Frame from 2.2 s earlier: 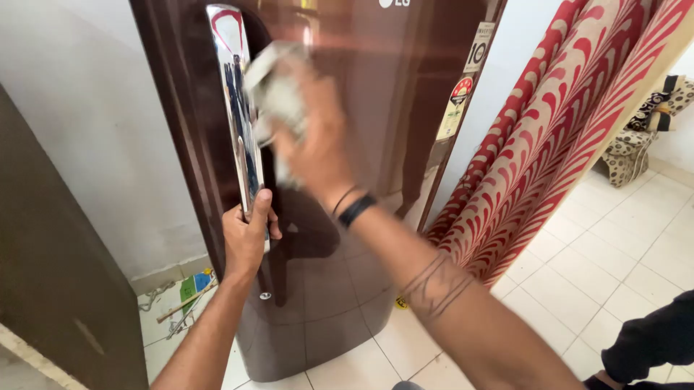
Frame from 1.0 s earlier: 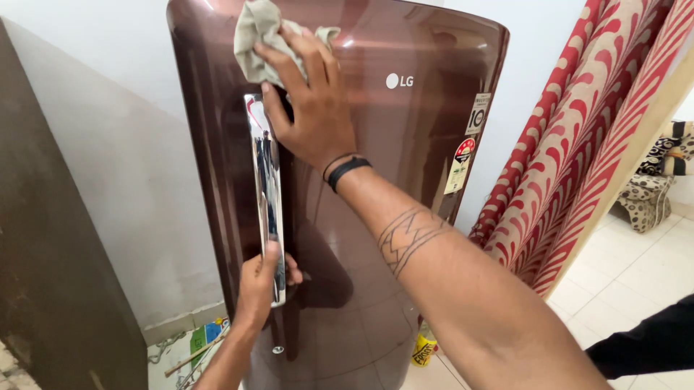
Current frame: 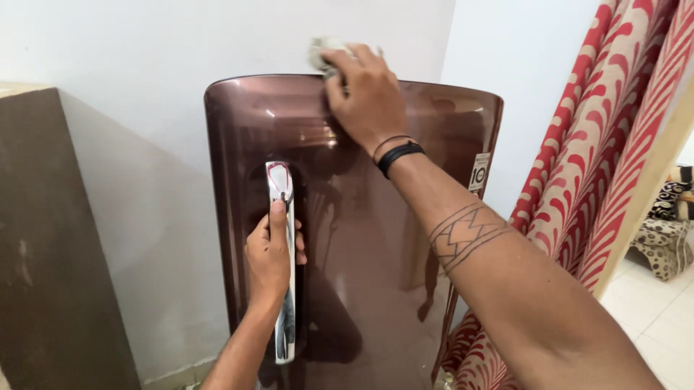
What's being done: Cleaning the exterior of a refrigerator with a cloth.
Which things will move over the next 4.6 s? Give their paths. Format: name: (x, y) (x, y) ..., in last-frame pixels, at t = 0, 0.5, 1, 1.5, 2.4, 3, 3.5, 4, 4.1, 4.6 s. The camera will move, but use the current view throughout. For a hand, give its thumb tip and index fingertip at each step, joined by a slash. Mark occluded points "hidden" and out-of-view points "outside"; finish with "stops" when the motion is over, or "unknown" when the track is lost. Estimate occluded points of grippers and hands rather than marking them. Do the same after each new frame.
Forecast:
crumpled off-white cloth: (332, 56) (256, 85) (408, 126) (490, 195) (258, 216) (254, 235) (250, 200) (244, 200) (239, 164) (211, 184)
left hand: (277, 204)/(300, 230) (278, 204)/(299, 228) (275, 207)/(296, 230) (280, 206)/(301, 231) (270, 244)/(278, 218) (265, 247)/(223, 218) (250, 214)/(258, 172) (245, 226)/(257, 181) (240, 192)/(246, 141) (223, 197)/(198, 183)
right hand: (332, 78)/(319, 56) (265, 118)/(236, 89) (412, 157)/(400, 125) (482, 201)/(495, 188) (274, 237)/(248, 223) (287, 192)/(290, 228) (291, 198)/(280, 225) (295, 199)/(271, 228) stops

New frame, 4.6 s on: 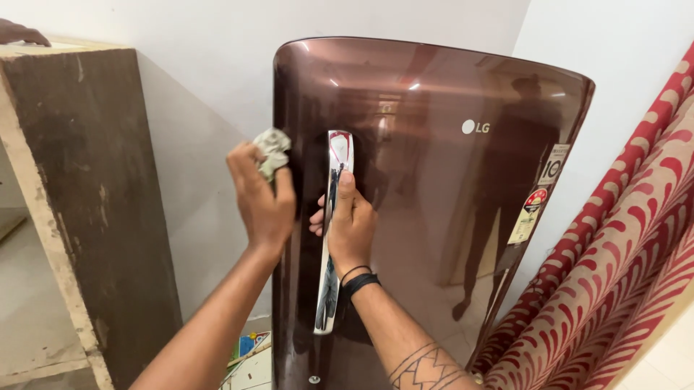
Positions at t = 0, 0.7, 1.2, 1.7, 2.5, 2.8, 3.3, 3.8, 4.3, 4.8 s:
crumpled off-white cloth: (271, 153) (259, 142) (252, 73) (265, 248) (310, 195) (303, 192) (360, 195) (360, 200) (472, 167) (397, 170)
left hand: (281, 167)/(259, 151) (266, 136)/(258, 128) (259, 67)/(251, 53) (266, 244)/(262, 234) (322, 197)/(306, 173) (299, 199)/(290, 179) (338, 195)/(339, 178) (351, 202)/(338, 184) (362, 205)/(358, 174) (356, 195)/(324, 165)
right hand: (349, 176)/(322, 206) (347, 178)/(319, 209) (344, 177)/(318, 209) (347, 180)/(321, 207) (332, 187)/(329, 199) (323, 192)/(341, 176) (349, 209)/(339, 195) (359, 226)/(343, 220) (464, 184)/(490, 159) (391, 203)/(404, 171)

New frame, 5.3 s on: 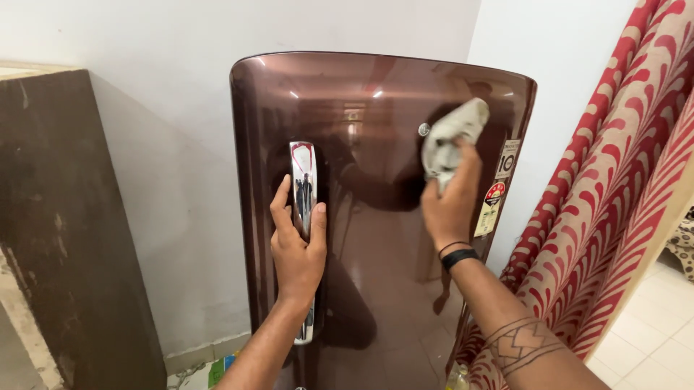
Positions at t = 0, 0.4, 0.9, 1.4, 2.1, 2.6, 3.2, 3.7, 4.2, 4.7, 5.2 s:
crumpled off-white cloth: (451, 141) (413, 134) (387, 150) (390, 173) (476, 146) (487, 228) (507, 202) (521, 197) (508, 229) (483, 184) (317, 190)
left hand: (321, 207)/(288, 178) (318, 207)/(286, 179) (317, 206)/(285, 180) (319, 208)/(291, 186) (324, 210)/(321, 233) (326, 209)/(323, 236) (329, 212)/(325, 233) (328, 213)/(324, 227) (328, 212)/(324, 227) (334, 215)/(322, 236) (317, 231)/(311, 195)
right hand: (435, 179)/(456, 145) (415, 172)/(419, 139) (403, 187)/(400, 153) (416, 207)/(403, 176) (445, 166)/(474, 148) (469, 237)/(487, 224) (488, 210)/(507, 195) (504, 198)/(519, 192) (495, 232)/(499, 228) (463, 201)/(478, 179) (326, 214)/(318, 189)

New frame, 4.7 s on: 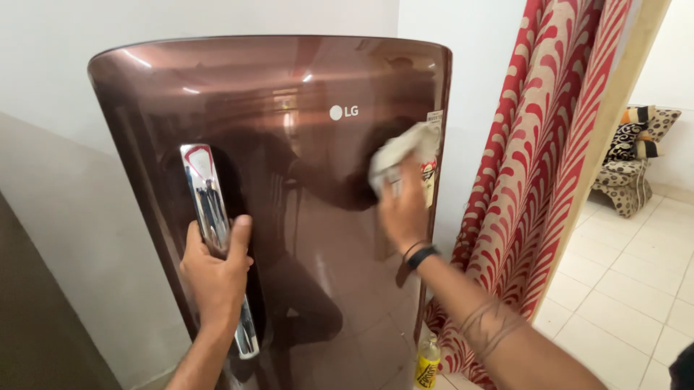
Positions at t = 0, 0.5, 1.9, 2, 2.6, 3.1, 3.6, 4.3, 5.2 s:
crumpled off-white cloth: (402, 154) (195, 191) (197, 254) (190, 255) (180, 241) (188, 258) (207, 282) (206, 274) (182, 256)
left hand: (236, 214)/(231, 239) (204, 237)/(206, 196) (203, 249)/(164, 220) (159, 254)/(143, 225) (184, 255)/(179, 239) (177, 259)/(173, 243) (195, 283)/(190, 270) (206, 273)/(186, 260) (170, 256)/(123, 249)
right hand: (385, 175)/(397, 150) (204, 218)/(202, 189) (180, 220)/(221, 217) (176, 218)/(231, 223) (176, 205)/(199, 215) (180, 210)/(202, 226) (179, 206)/(200, 223) (179, 205)/(194, 223) (201, 214)/(199, 221)

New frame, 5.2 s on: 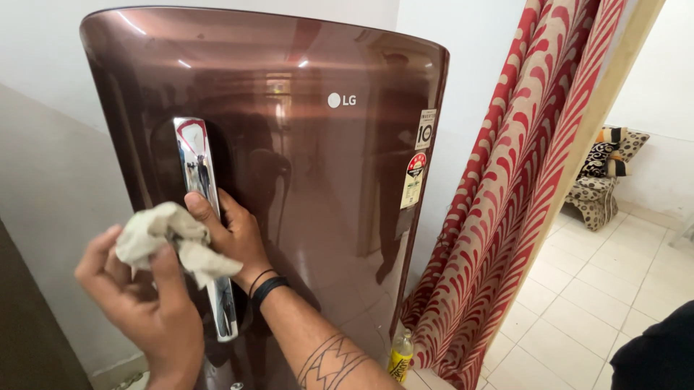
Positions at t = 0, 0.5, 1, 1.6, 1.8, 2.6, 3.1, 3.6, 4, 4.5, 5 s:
crumpled off-white cloth: (173, 241) (196, 217) (281, 228) (414, 212) (406, 213) (417, 225) (434, 156) (422, 96) (325, 112) (335, 123) (236, 185)
left hand: (161, 240)/(112, 229) (190, 213)/(164, 199) (226, 219)/(197, 174) (236, 227)/(187, 196) (233, 225)/(181, 195) (232, 231)/(183, 200) (231, 233)/(181, 202) (240, 238)/(206, 212) (238, 238)/(214, 222) (243, 244)/(238, 241) (199, 234)/(230, 250)
right hand: (194, 200)/(190, 207) (222, 222)/(210, 198) (278, 236)/(285, 218) (425, 206)/(417, 210) (405, 217)/(419, 202) (420, 222)/(427, 202) (440, 163)/(446, 135) (430, 108)/(434, 78) (342, 132)/(318, 104) (337, 152)/(330, 110) (259, 195)/(219, 176)

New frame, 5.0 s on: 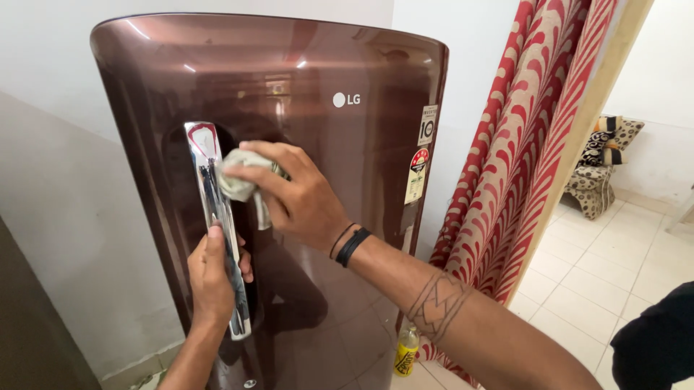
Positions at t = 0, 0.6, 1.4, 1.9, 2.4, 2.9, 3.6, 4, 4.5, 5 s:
crumpled off-white cloth: (247, 179) (195, 247) (220, 254) (211, 260) (188, 160) (197, 196) (210, 212) (207, 216) (185, 221) (230, 219)
left hand: (212, 228)/(241, 243) (199, 257)/(211, 223) (210, 254)/(221, 239) (204, 254)/(203, 228) (183, 171)/(168, 137) (223, 188)/(200, 187) (251, 205)/(222, 227) (238, 205)/(226, 209) (184, 203)/(181, 200) (247, 207)/(241, 201)
right hand: (268, 188)/(232, 170) (220, 251)/(161, 219) (239, 185)/(246, 175) (203, 173)/(195, 195) (224, 196)/(197, 201) (247, 196)/(204, 206) (254, 213)/(213, 238) (254, 216)/(217, 224) (255, 220)/(214, 251) (247, 239)/(228, 237)

